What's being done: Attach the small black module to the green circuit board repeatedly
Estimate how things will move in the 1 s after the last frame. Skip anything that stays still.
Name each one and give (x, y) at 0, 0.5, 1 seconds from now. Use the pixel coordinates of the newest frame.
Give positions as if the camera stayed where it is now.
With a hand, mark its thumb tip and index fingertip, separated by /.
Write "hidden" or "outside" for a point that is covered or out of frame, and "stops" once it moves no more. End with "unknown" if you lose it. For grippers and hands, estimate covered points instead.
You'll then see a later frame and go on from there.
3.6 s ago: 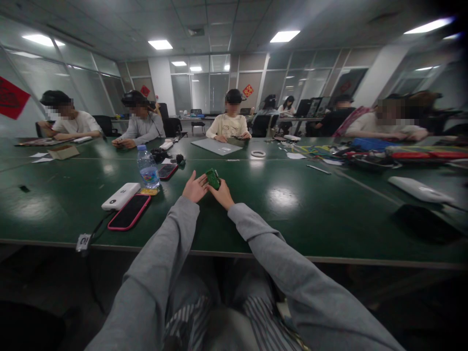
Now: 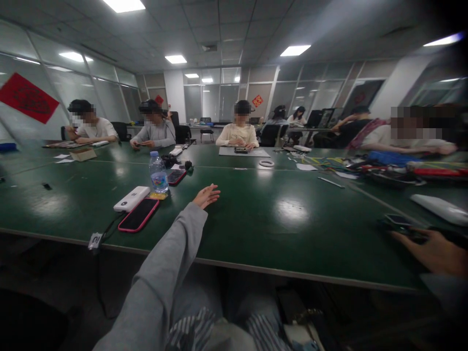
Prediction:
small black module casing: (452, 237) (373, 200) (338, 184)

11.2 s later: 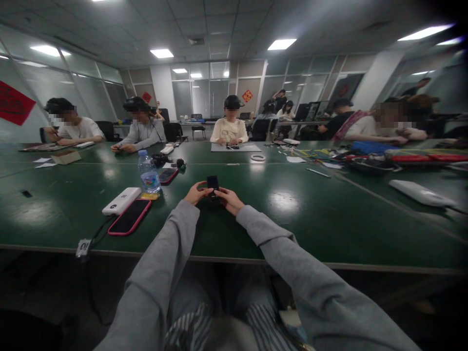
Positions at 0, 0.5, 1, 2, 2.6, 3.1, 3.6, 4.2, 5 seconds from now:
small black module casing: (213, 185) (214, 183) (202, 184) (208, 187) (207, 186) (206, 186) (213, 189) (215, 184) (221, 187)
left hand: (212, 189)/(208, 182) (213, 187)/(209, 182) (200, 177)/(205, 181) (210, 183)/(212, 182) (209, 184)/(211, 181) (205, 180)/(213, 178) (209, 180)/(219, 183) (200, 178)/(209, 182) (194, 179)/(208, 179)
right hand: (215, 192)/(216, 187) (215, 191)/(220, 182) (209, 193)/(210, 184) (210, 192)/(210, 190) (209, 193)/(210, 190) (215, 187)/(210, 188) (214, 188)/(219, 183) (216, 187)/(220, 179) (221, 192)/(225, 183)

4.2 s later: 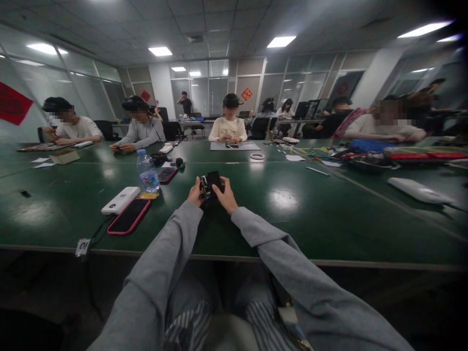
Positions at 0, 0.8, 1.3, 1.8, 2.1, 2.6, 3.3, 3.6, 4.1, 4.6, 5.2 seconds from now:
small black module casing: (214, 183) (220, 186) (218, 185) hidden hidden hidden (224, 191) (224, 191) (224, 191) (220, 188) (223, 186)
right hand: (215, 186)/(219, 178) (220, 191)/(224, 182) (218, 185)/(220, 178) (210, 189)/(208, 178) (209, 192)/(207, 181) (210, 192)/(208, 183) (199, 197)/(206, 184) (206, 190)/(209, 185) (206, 196)/(210, 184) (223, 191)/(227, 179) (224, 185)/(230, 176)

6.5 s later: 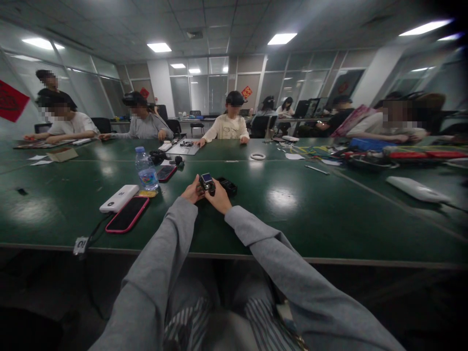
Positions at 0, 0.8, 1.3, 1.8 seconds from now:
green circuit board with small screen: (208, 183) (206, 186) (205, 189) (205, 193)
left hand: (199, 175)/(205, 183) (197, 175)/(198, 184) (196, 180)/(185, 186) (196, 181)/(185, 187)
right hand: (207, 192)/(210, 178) (210, 183)/(207, 184) (204, 197)/(206, 187) (205, 204)/(207, 188)

